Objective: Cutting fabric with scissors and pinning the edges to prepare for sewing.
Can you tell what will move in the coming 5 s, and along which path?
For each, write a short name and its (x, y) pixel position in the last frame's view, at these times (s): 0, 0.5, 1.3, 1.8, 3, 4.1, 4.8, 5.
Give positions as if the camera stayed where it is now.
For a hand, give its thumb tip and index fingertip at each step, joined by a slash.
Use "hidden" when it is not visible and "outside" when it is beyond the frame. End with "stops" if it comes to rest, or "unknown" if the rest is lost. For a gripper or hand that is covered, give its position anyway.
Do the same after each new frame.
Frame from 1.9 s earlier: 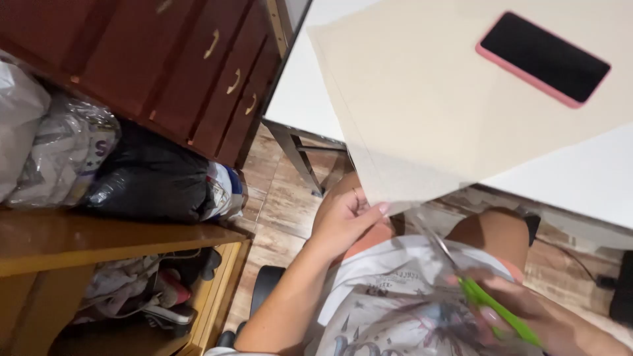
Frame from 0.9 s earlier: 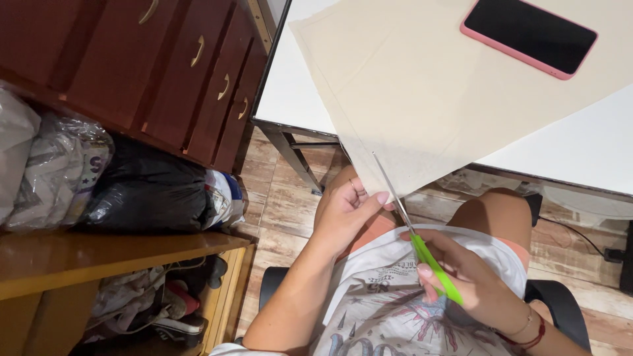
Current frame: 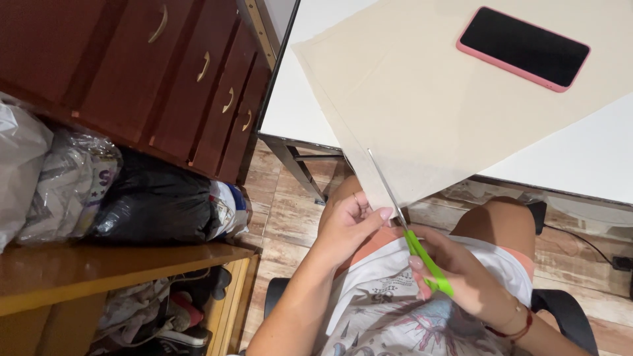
green-handled scissors: (408, 230) (402, 219) (418, 227) (408, 214) (412, 214) (390, 200) (376, 191) (370, 185)
beige fabric sheet: (435, 91) (444, 92) (448, 98) (449, 94) (447, 102) (444, 98) (443, 93) (441, 90)
thin beige fabric strip: hidden hidden (396, 215) (391, 213) (404, 220) (395, 224) (388, 221) (379, 215)
left hand: (389, 212)/(391, 207) (390, 215)/(393, 210) (377, 184)/(380, 184) (378, 191)/(385, 185) (376, 194)/(378, 194) (377, 200)/(376, 207) (372, 206)/(366, 215) (376, 206)/(369, 216)
right hand: (411, 263)/(397, 231) (403, 250)/(388, 228) (420, 258)/(399, 232) (412, 243)/(394, 219) (418, 239)/(396, 219) (394, 225)/(376, 210) (385, 214)/(366, 198) (374, 195)/(360, 185)

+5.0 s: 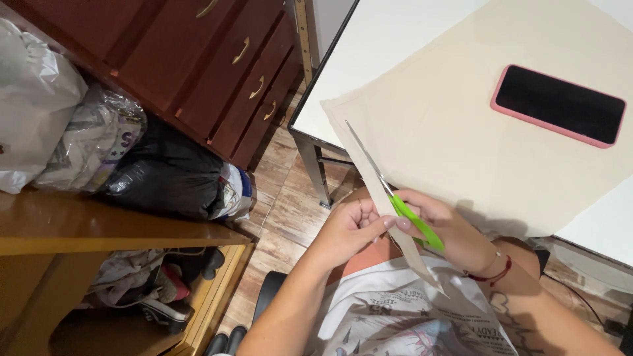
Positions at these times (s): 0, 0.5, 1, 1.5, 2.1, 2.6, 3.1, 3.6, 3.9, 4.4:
green-handled scissors: (394, 198) (389, 195) (389, 200) (374, 184) (368, 185) (360, 172) (358, 167) (452, 200) outside outside
beige fabric sheet: (485, 119) (487, 117) (486, 117) (478, 119) (477, 119) (481, 116) (481, 116) (517, 124) (517, 124) (482, 129)
thin beige fabric strip: (398, 229) (389, 218) (354, 165) (348, 168) (349, 168) (344, 155) (344, 157) (407, 216) (608, 226) outside
left hand: (397, 220)/(388, 229) (394, 222)/(382, 234) (353, 151)/(351, 154) (352, 158)/(351, 168) (348, 162)/(348, 171) (350, 166)/(350, 174) (350, 170)/(352, 178) (420, 225)/(414, 225) (477, 156)/(487, 146) (464, 98)/(471, 59)
right hand: (397, 208)/(382, 196) (392, 220)/(379, 200) (393, 225)/(378, 207) (379, 208)/(361, 185) (371, 212)/(358, 191) (360, 194)/(349, 172) (356, 193)/(347, 172) (415, 248)/(430, 196) outside outside

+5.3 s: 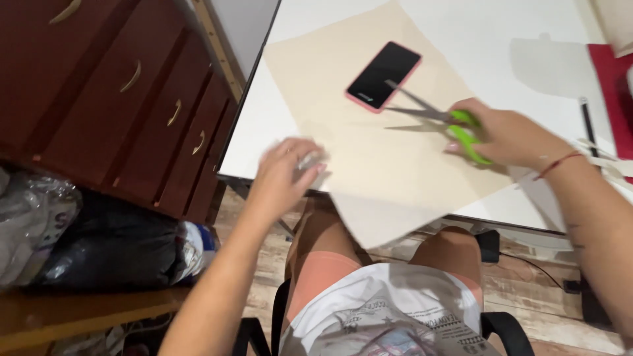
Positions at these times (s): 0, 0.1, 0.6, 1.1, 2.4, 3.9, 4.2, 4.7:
green-handled scissors: (450, 120) (458, 118) (493, 302) (430, 297) (416, 287) (397, 261) (392, 255) (381, 238)
beige fabric sheet: (381, 124) (387, 130) (403, 138) (416, 146) (415, 148) (409, 144) stops
left hand: (322, 166)/(324, 151) (319, 193)/(313, 218) (391, 243)/(375, 250) (395, 256)/(384, 261) (390, 258)/(391, 260) (359, 211)/(361, 219) (361, 209)/(356, 220) (363, 220)/(362, 228)
right hand: (446, 150)/(449, 120) (457, 149)/(459, 120) (519, 339)/(484, 303) (438, 322)/(422, 311) (424, 314)/(399, 286) (402, 295)/(384, 264) (395, 285)/(380, 261) (380, 261)/(361, 249)

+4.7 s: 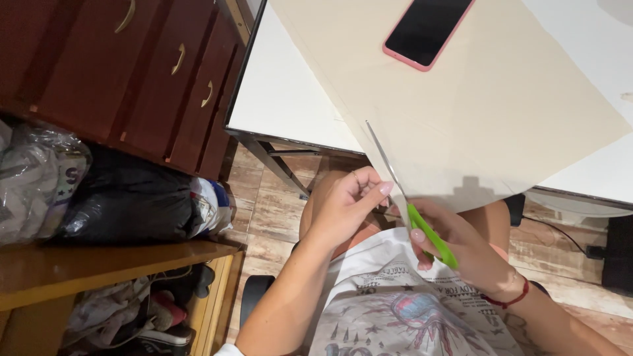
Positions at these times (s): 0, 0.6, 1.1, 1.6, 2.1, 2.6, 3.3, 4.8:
green-handled scissors: (411, 208) (429, 226) (433, 224) (425, 212) (417, 200) (407, 185) (387, 159) (355, 138)
beige fabric sheet: (450, 97) (449, 99) (451, 101) (449, 102) (446, 99) (439, 93) (437, 82) (418, 81)
thin beige fabric strip: (398, 201) (405, 215) (399, 199) (400, 198) (400, 199) (394, 193) (392, 191) (377, 188)
left hand: (391, 186)/(388, 194) (409, 214)/(407, 224) (398, 187)/(396, 194) (399, 194)/(399, 200) (404, 202)/(403, 211) (403, 210)/(406, 209) (408, 216)/(412, 216) (404, 233)/(402, 240)
right hand: (409, 233)/(387, 217) (444, 270)/(418, 223) (446, 259)/(418, 229) (430, 238)/(407, 225) (424, 228)/(402, 208) (412, 211)/(396, 204) (391, 179)/(387, 195) (360, 159)/(357, 170)

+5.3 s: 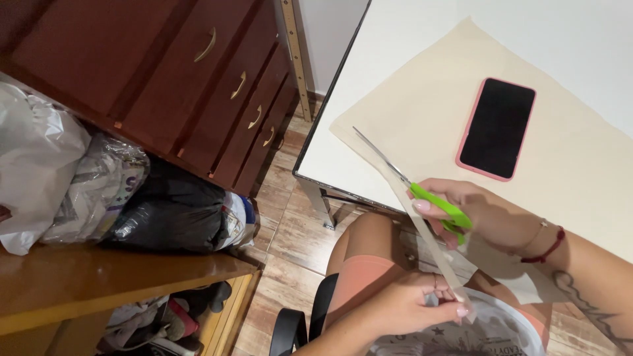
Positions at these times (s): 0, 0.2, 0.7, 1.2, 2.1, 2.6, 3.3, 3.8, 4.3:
green-handled scissors: (412, 187) (408, 181) (401, 180) (381, 162) (370, 152) (355, 141) (598, 146) (612, 169) (612, 169)
thin beige fabric strip: (432, 245) (429, 242) (424, 240) (415, 233) (406, 226) (402, 224) (376, 218) (575, 328) outside
left hand: (466, 309)/(469, 309) (462, 308)/(465, 310) (461, 310)/(461, 308) (461, 311)/(456, 309) (455, 311)/(457, 305) (450, 312)/(455, 315) (374, 279)/(387, 250) (568, 327)/(586, 328) (554, 263)/(564, 262)
right hand: (414, 206)/(409, 215) (409, 198)/(424, 213) (405, 200)/(392, 197) (381, 176)/(395, 192) (367, 169)/(378, 179) (350, 154)/(356, 168) (611, 179)/(616, 143) outside/(530, 252) outside

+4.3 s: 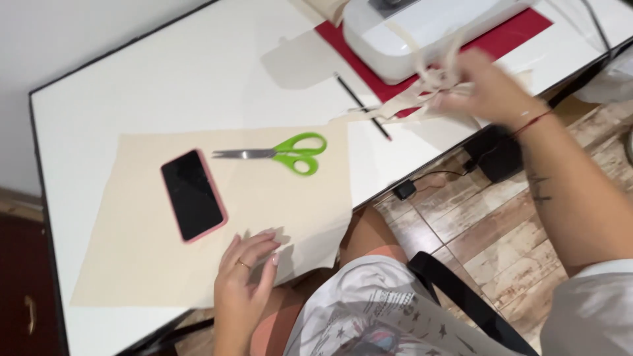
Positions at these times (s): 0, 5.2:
left hand: (274, 256)/(279, 248) (290, 116)/(264, 96)

